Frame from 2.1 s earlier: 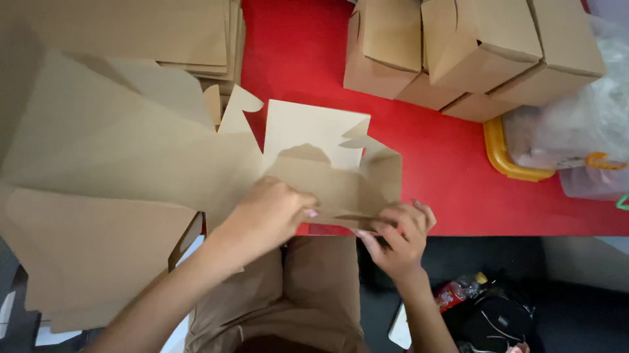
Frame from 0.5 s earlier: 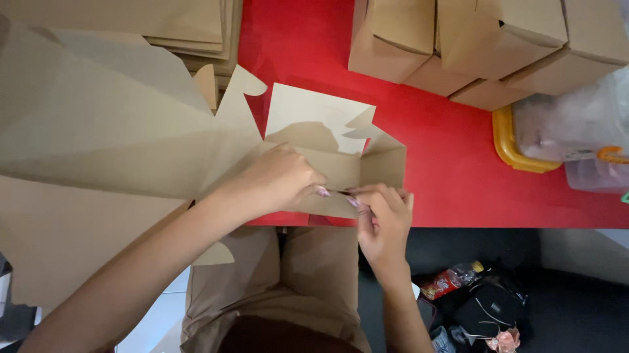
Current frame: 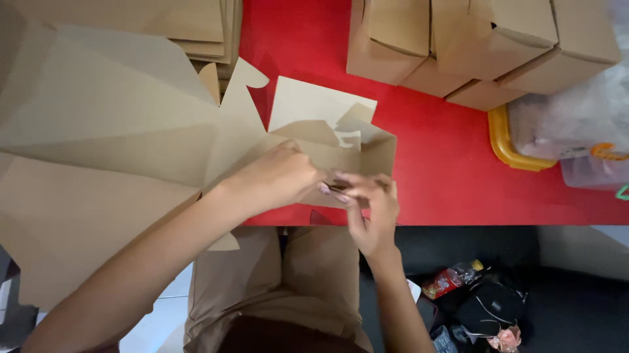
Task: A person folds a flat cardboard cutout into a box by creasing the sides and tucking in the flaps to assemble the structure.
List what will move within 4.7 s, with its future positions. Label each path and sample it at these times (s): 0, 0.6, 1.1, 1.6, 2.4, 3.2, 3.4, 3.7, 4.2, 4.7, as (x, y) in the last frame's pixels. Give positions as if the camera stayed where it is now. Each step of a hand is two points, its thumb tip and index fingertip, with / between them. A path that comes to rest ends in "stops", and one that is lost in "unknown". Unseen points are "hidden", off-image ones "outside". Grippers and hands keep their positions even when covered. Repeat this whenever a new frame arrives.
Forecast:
brown cardboard box cutout: (319, 162) (306, 197) (318, 197) (322, 204) (312, 208) (307, 204) (309, 198) (295, 190) (291, 195) (350, 205)
left hand: (323, 190)/(317, 189) (320, 177)/(304, 175) (354, 154)/(358, 145) (335, 172)/(334, 175) (340, 177)/(342, 181) (345, 172)/(343, 183) (332, 147)/(329, 159) (296, 136)/(282, 118) (331, 306)/(314, 248) (238, 220)/(290, 193)
right hand: (343, 191)/(346, 193) (348, 179)/(365, 149) (419, 191)/(409, 197) (418, 192)/(403, 196) (392, 191)/(389, 186) (379, 182)/(376, 172) (360, 183)/(355, 172) (356, 193)/(351, 195) (313, 143)/(310, 117) (428, 205)/(463, 144)

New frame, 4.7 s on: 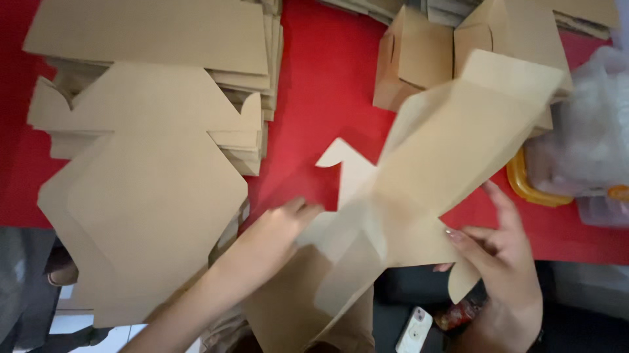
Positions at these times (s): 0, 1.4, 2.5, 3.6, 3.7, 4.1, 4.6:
brown cardboard box cutout: (378, 230) (393, 202) (391, 186) (387, 224) (381, 230) (378, 265) (382, 268)
left hand: (273, 237)/(322, 215) (347, 198)/(349, 197) (354, 222)/(335, 216) (372, 174)/(372, 175) (365, 180)/(365, 194) (367, 217)/(360, 218) (353, 209)/(355, 219)
right hand: (453, 235)/(486, 181) (402, 231)/(400, 238) (456, 211)/(492, 190) (423, 191)/(412, 182) (416, 204)/(403, 188) (421, 224)/(409, 215) (402, 229)/(392, 212)

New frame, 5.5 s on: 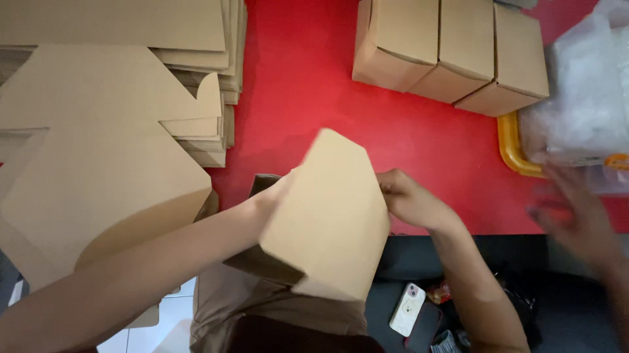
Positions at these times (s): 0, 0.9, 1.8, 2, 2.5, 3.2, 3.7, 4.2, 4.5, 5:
brown cardboard box cutout: (319, 224) (336, 172) (333, 125) (354, 154) (361, 158) (358, 160) (368, 206) (377, 216) (379, 219) (387, 212)
left hand: (333, 200)/(318, 201) (316, 135)/(310, 150) (341, 184)/(329, 191) (350, 179)/(329, 193) (352, 160)/(333, 159) (339, 153)/(301, 119) (345, 282)/(306, 171) (337, 294)/(302, 185) (328, 198)/(330, 160) (349, 196)/(337, 137)
right hand: (366, 195)/(357, 208) (410, 127)/(379, 101) (348, 176)/(377, 112) (357, 156)/(381, 102) (382, 157)/(394, 120) (397, 176)/(387, 147) (400, 252)/(407, 164) (429, 233)/(371, 193) (420, 267)/(416, 202) (414, 240)/(426, 195)

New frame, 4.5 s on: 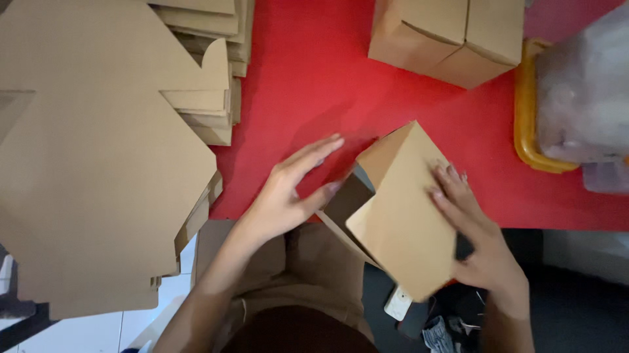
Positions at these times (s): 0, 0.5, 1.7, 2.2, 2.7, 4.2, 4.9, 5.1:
brown cardboard box cutout: (391, 208) (401, 202) (384, 205) (358, 173) (371, 174) (372, 201) (346, 201) (347, 202)
left hand: (338, 184)/(342, 143) (360, 183)/(350, 118) (335, 178)/(354, 162) (313, 151)/(302, 166) (351, 150)/(367, 146) (314, 206)/(342, 168) (322, 248)/(327, 206) (320, 253)/(324, 207)
right hand: (433, 260)/(432, 192) (428, 232)/(444, 185) (408, 249)/(425, 192) (389, 224)/(414, 173) (407, 201)/(452, 134) (394, 248)/(423, 167) (388, 241)/(410, 171) (390, 241)/(413, 171)

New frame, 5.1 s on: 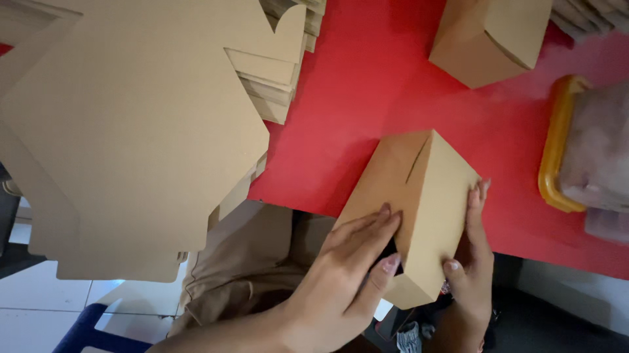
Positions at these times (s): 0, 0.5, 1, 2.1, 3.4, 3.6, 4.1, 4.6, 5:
brown cardboard box cutout: (413, 211) (410, 206) (423, 210) (427, 216) (432, 219) (429, 219) (427, 215) (430, 206) (422, 198)
left hand: (391, 262)/(397, 214) (376, 229)/(373, 188) (368, 226)/(393, 198) (374, 201)/(395, 171) (371, 195)/(387, 187) (369, 194)/(383, 185) (362, 198)/(373, 187) (363, 197)/(368, 181) (365, 196)/(367, 183)
right hand: (449, 259)/(476, 190) (446, 254)/(473, 188) (450, 253)/(479, 189) (453, 255)/(482, 189) (450, 254)/(485, 191) (452, 256)/(484, 191) (478, 294)/(508, 221) (409, 258)/(386, 227) (401, 229)/(388, 229)

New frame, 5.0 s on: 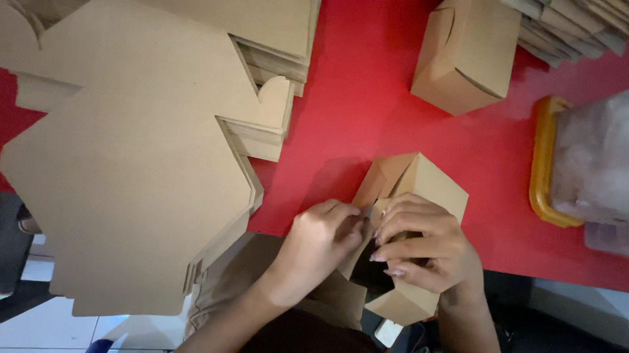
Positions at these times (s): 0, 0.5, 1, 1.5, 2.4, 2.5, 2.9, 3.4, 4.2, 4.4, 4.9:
brown cardboard box cutout: (405, 230) (413, 235) (432, 252) (437, 251) (432, 239) (426, 233) (432, 229) (425, 216) (422, 213) (429, 215) (447, 214)
left hand: (355, 227)/(357, 215) (334, 236)/(353, 208) (392, 314)/(433, 264) (405, 313)/(423, 255) (382, 312)/(390, 218) (380, 310)/(359, 214) (414, 282)/(384, 274) (400, 264)/(402, 272) (362, 244)/(360, 199) (362, 240)/(366, 190) (397, 239)/(412, 193)
right hand: (383, 263)/(374, 262) (407, 299)/(408, 236) (385, 319)/(418, 245) (393, 296)/(417, 255) (379, 298)/(414, 246) (383, 287)/(414, 248) (397, 281)/(434, 243) (412, 266)/(428, 232) (381, 274)/(391, 235) (404, 261)/(391, 232) (403, 260)/(400, 232)

